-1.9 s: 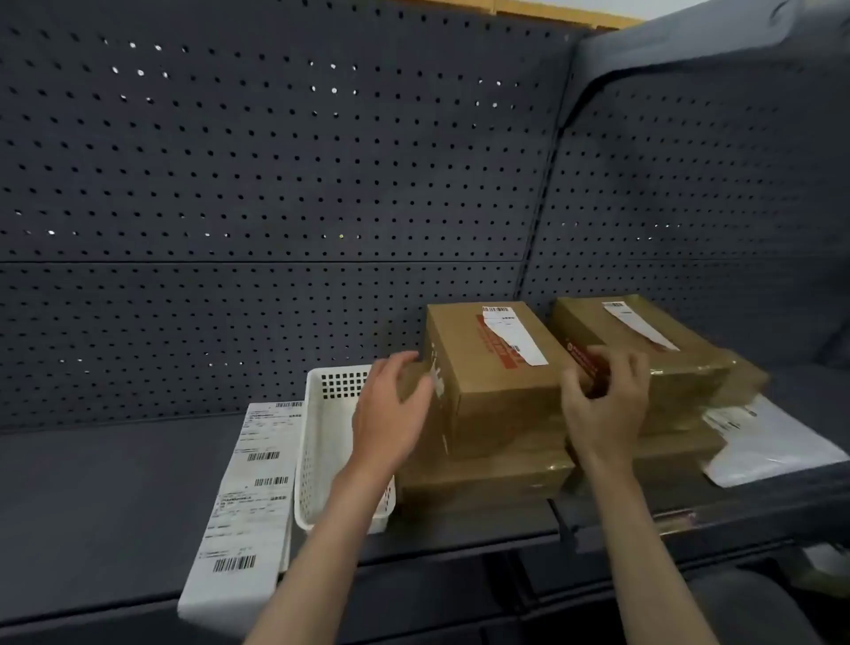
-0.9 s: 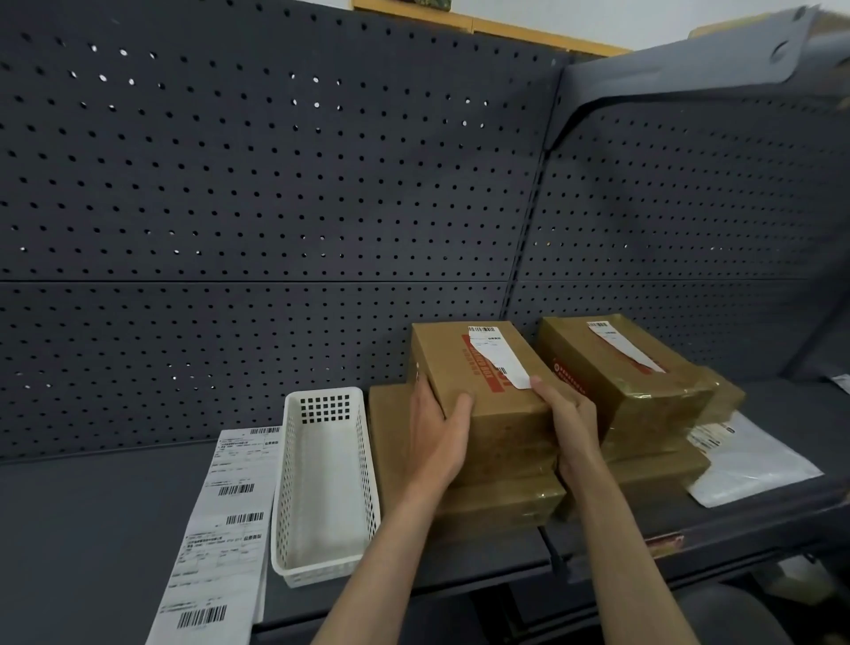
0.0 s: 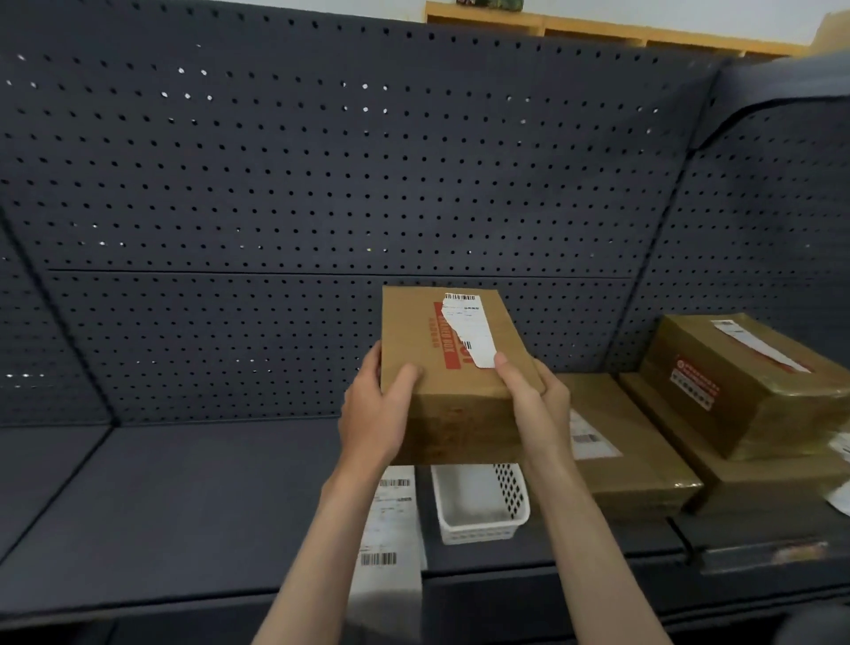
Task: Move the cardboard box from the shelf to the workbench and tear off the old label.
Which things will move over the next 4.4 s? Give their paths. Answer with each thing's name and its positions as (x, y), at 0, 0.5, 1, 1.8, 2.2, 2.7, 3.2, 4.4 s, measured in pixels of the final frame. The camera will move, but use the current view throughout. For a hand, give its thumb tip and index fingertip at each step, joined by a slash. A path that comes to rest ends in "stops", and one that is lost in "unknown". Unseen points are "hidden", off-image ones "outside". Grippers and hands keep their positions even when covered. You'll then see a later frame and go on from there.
brown cardboard box with red MAKEUP print: (454, 372) (275, 413) (245, 446) (244, 456) stops
torn white old label: (469, 328) (298, 368) (267, 403) (261, 413) (261, 411) (260, 412) (262, 410) (254, 405)
left hand: (416, 360)/(402, 338) (223, 411)/(225, 385) (198, 451)/(201, 424) (215, 451)/(198, 425) stops
right hand: (491, 354)/(497, 349) (314, 396)/(337, 383) (279, 433)/(300, 417) (272, 446)/(281, 426) (253, 452)/(267, 442) (260, 444)/(268, 443) (260, 444)/(271, 444) (269, 441)/(263, 439)

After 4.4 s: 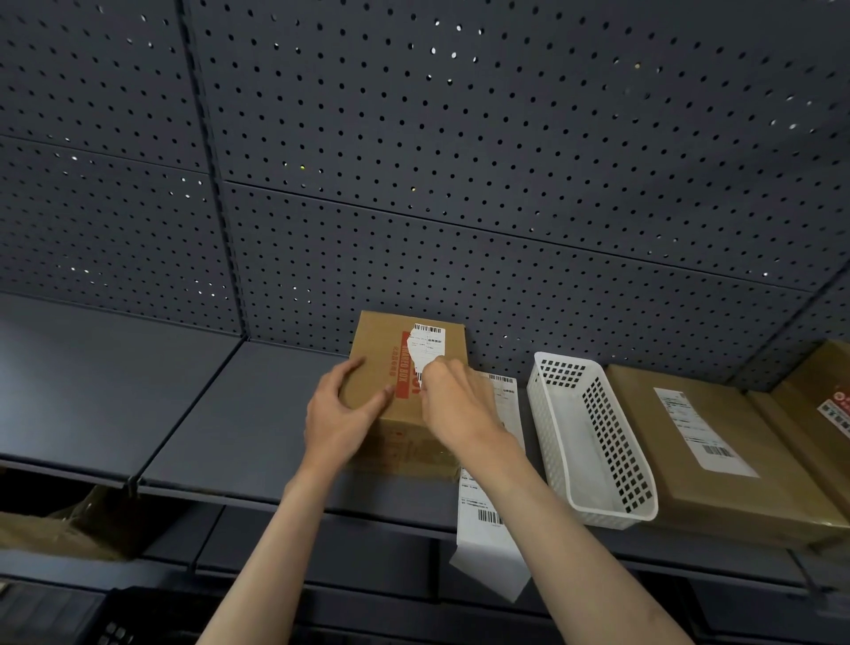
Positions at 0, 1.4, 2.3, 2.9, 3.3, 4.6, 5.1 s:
right hand: (438, 385)/(430, 382) (423, 393)/(412, 380) (425, 387)/(426, 393) (426, 386)/(432, 383) (435, 381)/(437, 389) (451, 326)/(448, 329) (435, 375)/(440, 355)

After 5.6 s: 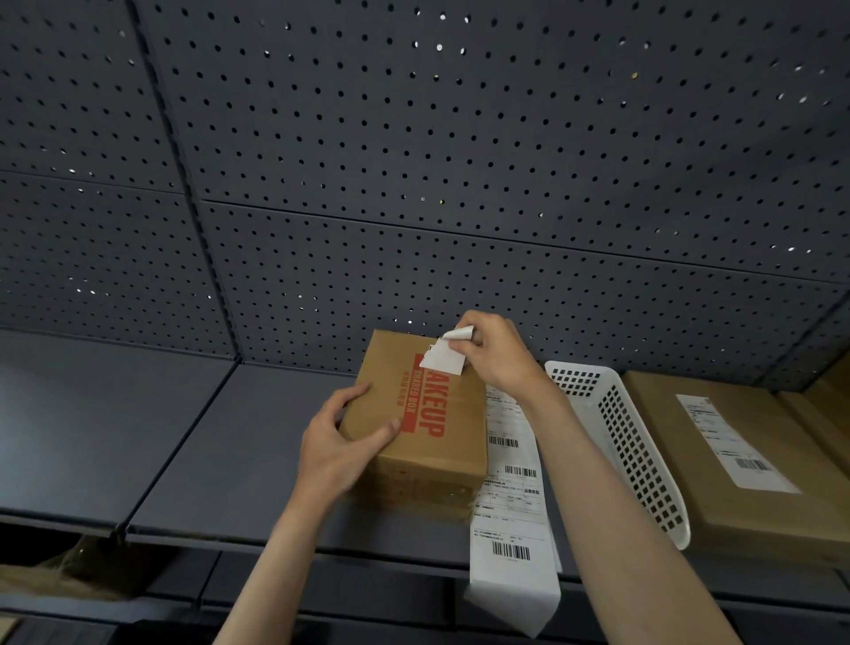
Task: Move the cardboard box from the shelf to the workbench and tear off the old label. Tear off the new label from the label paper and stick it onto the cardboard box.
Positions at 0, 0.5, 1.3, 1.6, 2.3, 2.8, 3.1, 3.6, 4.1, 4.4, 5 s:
brown cardboard box with red MAKEUP print: (418, 419) (417, 419) (408, 417) (409, 416) (413, 415) (393, 412) stops
torn white old label: (448, 352) (463, 323) (602, 405) (599, 432) (594, 449) (596, 450) (627, 474) stops
left hand: (399, 420)/(372, 384) (400, 418)/(372, 384) (393, 420)/(367, 383) (395, 420)/(373, 384) (399, 415)/(377, 380) (379, 410)/(352, 374) (381, 414)/(360, 391) (492, 546)/(476, 555) (491, 564)/(490, 557) (484, 560)/(492, 561) (513, 546)/(525, 544)
right hand: (451, 341)/(456, 344) (474, 303)/(479, 308) (598, 415)/(604, 400) (599, 449)/(595, 437) (607, 486)/(587, 460) (577, 473)/(582, 439) (587, 446)/(587, 426) (520, 557)/(521, 537) (519, 581)/(516, 557) (527, 566)/(523, 570) (522, 544)/(514, 525)

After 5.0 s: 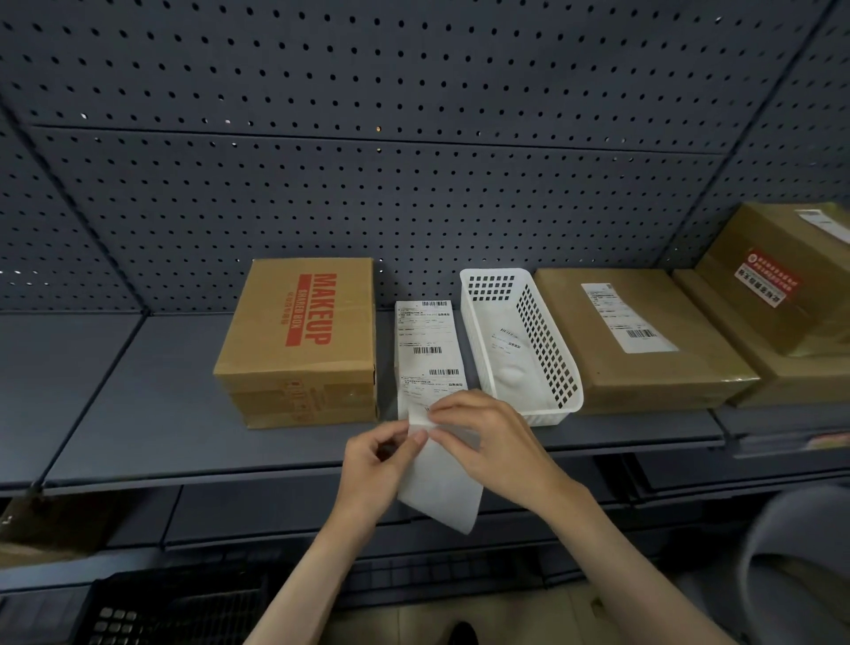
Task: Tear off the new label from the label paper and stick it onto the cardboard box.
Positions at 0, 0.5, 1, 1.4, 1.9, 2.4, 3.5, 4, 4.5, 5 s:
white new shipping label with barcodes: (430, 400) (426, 401) (430, 404) (441, 404) (477, 367) (495, 337) (533, 292) (515, 280) (440, 299) (395, 276)
left hand: (425, 432)/(434, 428) (429, 433)/(437, 438) (422, 433)/(425, 447) (417, 443)/(422, 456) (415, 448)/(412, 469) (411, 449)/(412, 468) (405, 456)/(407, 441) (409, 448)/(396, 450) (384, 242)/(403, 292) (374, 288)/(376, 300)
right hand: (430, 429)/(425, 415) (421, 426)/(418, 424) (426, 405)/(426, 415) (447, 367)/(447, 378) (484, 323)/(485, 338) (517, 280)/(516, 290) (573, 239)/(567, 249) (543, 230)/(537, 239) (451, 248)/(456, 261) (390, 318)/(381, 311)

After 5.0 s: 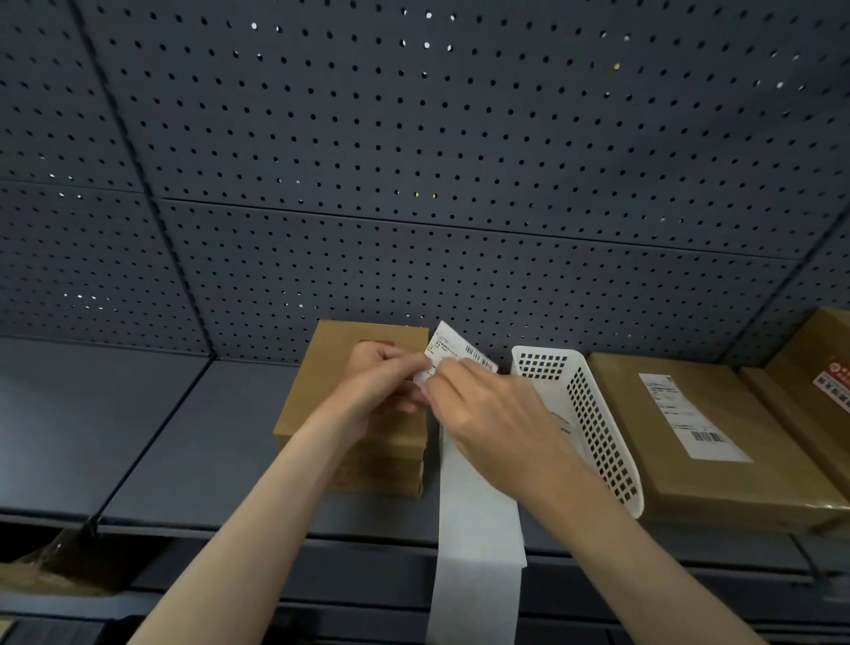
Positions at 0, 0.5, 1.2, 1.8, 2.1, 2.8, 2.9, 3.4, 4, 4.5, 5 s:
white new shipping label with barcodes: (454, 355) (407, 352) (364, 358) (364, 368) stops
left hand: (433, 366)/(434, 377) (376, 338)/(385, 345) (333, 338)/(341, 355) (326, 342)/(322, 356) (324, 343)/(318, 361) (333, 349)/(324, 366) (332, 351)/(317, 370) (338, 345)/(330, 351) (353, 346)/(361, 326) (345, 344)/(349, 323) (334, 371)/(341, 343)
right hand: (448, 399)/(441, 393) (458, 339)/(462, 341) (404, 347)/(397, 355) (406, 363)/(398, 374) (403, 364)/(396, 375) (405, 368)/(397, 380) (406, 370)/(400, 381) (400, 352)/(404, 353) (382, 346)/(383, 335) (395, 346)/(393, 330) (382, 375)/(387, 351)

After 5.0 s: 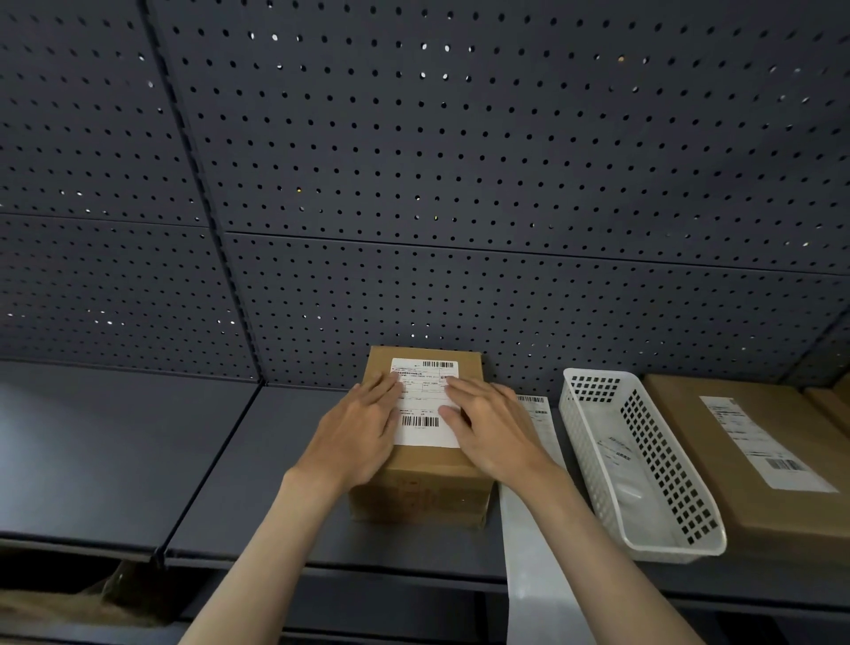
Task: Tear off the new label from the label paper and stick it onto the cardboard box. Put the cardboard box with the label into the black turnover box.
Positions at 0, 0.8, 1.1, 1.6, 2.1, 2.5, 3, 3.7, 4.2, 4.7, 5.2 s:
brown cardboard box with red MAKEUP print: (422, 434) (422, 434) (422, 434) (422, 434) (422, 434) (422, 434) (419, 435) (238, 475) outside outside outside
white new shipping label with barcodes: (424, 402) (424, 402) (419, 405) (421, 406) (419, 406) (419, 406) (421, 406) (220, 455) outside outside outside
left hand: (397, 400)/(399, 370) (420, 446)/(422, 407) (417, 477)/(404, 421) (409, 485)/(405, 440) (408, 488)/(391, 450) (377, 414)/(352, 385) (402, 424)/(387, 404) (193, 491)/(158, 466) outside outside outside
right hand: (444, 403)/(445, 377) (438, 445)/(435, 419) (440, 456)/(445, 424) (432, 480)/(435, 441) (431, 484)/(450, 445) (466, 412)/(497, 385) (441, 422)/(456, 407) (257, 461)/(275, 434) outside/(36, 622) outside outside

